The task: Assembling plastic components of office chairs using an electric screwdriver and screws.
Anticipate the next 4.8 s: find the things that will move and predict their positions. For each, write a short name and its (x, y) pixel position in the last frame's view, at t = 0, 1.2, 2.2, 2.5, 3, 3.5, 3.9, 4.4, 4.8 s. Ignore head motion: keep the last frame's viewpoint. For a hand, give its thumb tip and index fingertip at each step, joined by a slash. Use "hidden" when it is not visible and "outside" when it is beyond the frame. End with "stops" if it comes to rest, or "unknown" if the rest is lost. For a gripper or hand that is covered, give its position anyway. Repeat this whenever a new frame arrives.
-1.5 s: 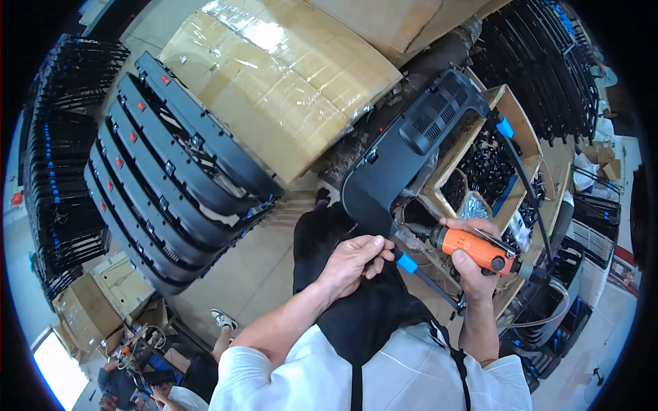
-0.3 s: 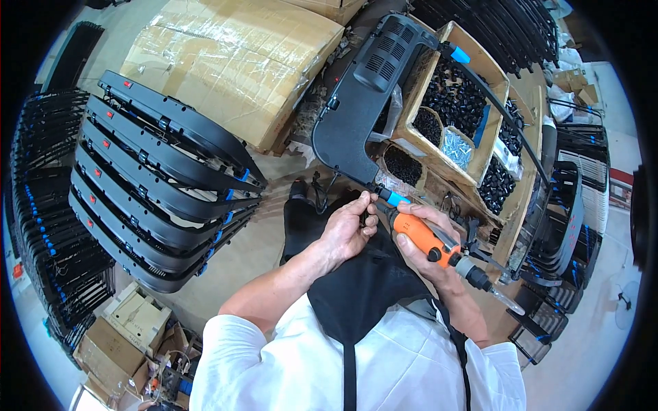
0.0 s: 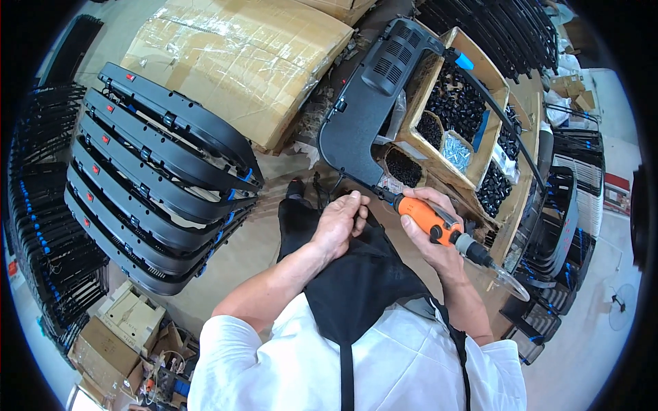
orange power screwdriver: (428, 221) (419, 199) (391, 189) (387, 185) (378, 182) (376, 178) (384, 183) stops
left hand: (356, 192)/(367, 201) (345, 180)/(354, 191) (346, 183)/(359, 187) (350, 187)/(362, 192) (343, 188)/(346, 174) (332, 185)/(342, 182) (320, 189)/(331, 192) (324, 197)/(334, 196) (349, 191)/(352, 171)
right hand: (404, 221)/(416, 192) (394, 206)/(400, 178) (369, 192)/(372, 163) (363, 190)/(361, 167) (358, 191)/(354, 159) (355, 186)/(350, 161) (360, 189)/(353, 170) (356, 193)/(353, 176) (363, 191)/(354, 160)

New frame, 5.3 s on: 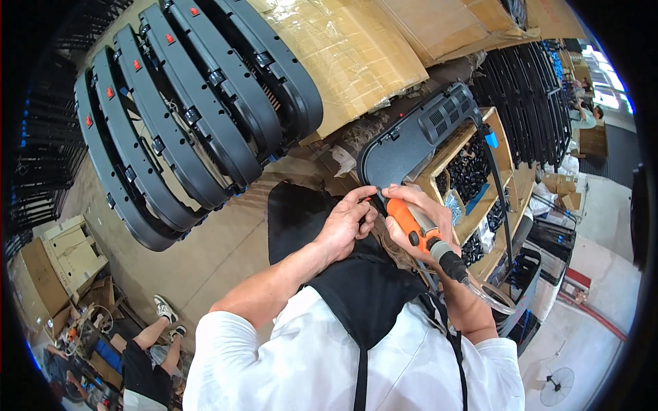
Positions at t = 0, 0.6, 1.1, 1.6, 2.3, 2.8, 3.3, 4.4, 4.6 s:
orange power screwdriver: (412, 225) (433, 162) (428, 158) (422, 153) (433, 260) (426, 244) (414, 225) (410, 224) (408, 223)
handful of small black screws: (363, 220) (375, 190) hidden hidden (362, 234) (366, 224) hidden hidden hidden
left hand: (369, 205)/(376, 191) (380, 170)/(382, 157) (359, 190)/(366, 200) (360, 207)/(364, 221) (369, 209)/(375, 218) (370, 201)/(382, 208) (347, 217)/(359, 216) (423, 256)/(441, 240) (420, 256)/(438, 241)
right hand: (395, 218)/(396, 190) (409, 161)/(416, 135) (402, 156)/(405, 138) (397, 155)/(399, 136) (408, 257)/(425, 235) (401, 239)/(417, 216) (391, 219)/(403, 196) (390, 224)/(394, 210) (390, 225)/(392, 211)

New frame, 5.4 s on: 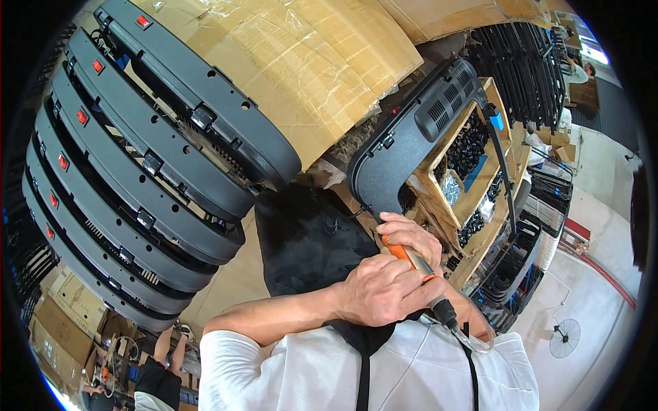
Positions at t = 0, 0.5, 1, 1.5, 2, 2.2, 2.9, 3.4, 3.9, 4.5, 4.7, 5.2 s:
orange power screwdriver: (409, 257) (410, 252) (414, 248) (477, 268) (527, 216) (539, 190) (533, 121) (518, 110) (516, 108) (536, 109) (532, 102) (518, 85)
handful of small black screws: hidden hidden hidden hidden (450, 184) (473, 160) hidden hidden (462, 122) (467, 105) (467, 103) (470, 119)
left hand: (419, 293)/(441, 283) (426, 290)/(443, 278) (329, 223)/(339, 226) (356, 223)/(368, 229) (457, 159)/(459, 168) (477, 137)/(478, 148) (474, 126)/(472, 135) (461, 119)/(463, 124) (464, 101)/(468, 111) (463, 83)/(471, 89) (463, 81)/(471, 85) (467, 102)/(475, 106)
right hand: (384, 255)/(391, 241) (388, 252)/(391, 237) (390, 242)/(395, 219) (458, 267)/(474, 236) (518, 212)/(524, 191) (530, 185)/(536, 169) (524, 113)/(526, 103) (508, 106)/(508, 98) (508, 104)/(507, 95) (527, 101)/(525, 89) (523, 95)/(521, 83) (509, 80)/(507, 70)

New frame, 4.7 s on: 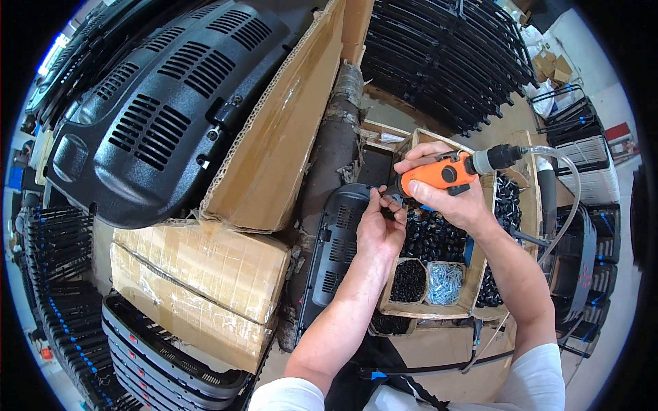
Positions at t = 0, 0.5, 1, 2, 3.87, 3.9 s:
orange power screwdriver: (438, 175) (411, 162) (401, 166) (407, 216) (363, 205) (380, 214)
handful of small black screws: (388, 213) (396, 234) (384, 235) (359, 235) hidden hidden
left hand: (371, 189)/(382, 187) (384, 215)/(396, 212) (383, 240)/(393, 241) (339, 213)/(351, 210) (378, 291)/(386, 285) (372, 294)/(380, 288)
right hand: (413, 187)/(411, 156) (388, 177)/(387, 152) (381, 184)/(376, 165) (378, 231)/(377, 192) (352, 218)/(359, 186) (357, 229)/(366, 192)

